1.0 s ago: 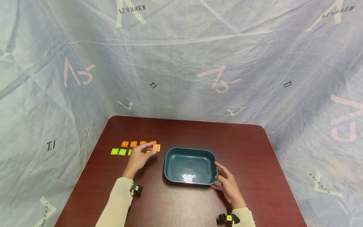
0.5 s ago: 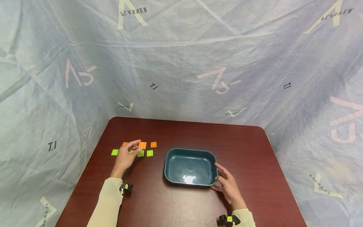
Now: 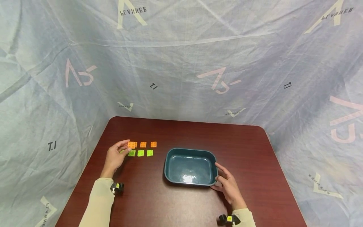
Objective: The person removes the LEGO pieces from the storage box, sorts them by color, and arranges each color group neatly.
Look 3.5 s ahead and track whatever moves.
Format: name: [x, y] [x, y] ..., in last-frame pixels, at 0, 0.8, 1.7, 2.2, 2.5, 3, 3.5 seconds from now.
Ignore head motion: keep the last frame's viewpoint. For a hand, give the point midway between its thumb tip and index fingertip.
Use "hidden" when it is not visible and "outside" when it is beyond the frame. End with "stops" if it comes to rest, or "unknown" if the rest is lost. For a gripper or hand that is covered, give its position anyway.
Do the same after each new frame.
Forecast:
orange square LEGO piece: [132, 145] [119, 145] [112, 143] [115, 144] stops
left hand: [130, 145] [117, 145] [110, 143] [112, 143] stops

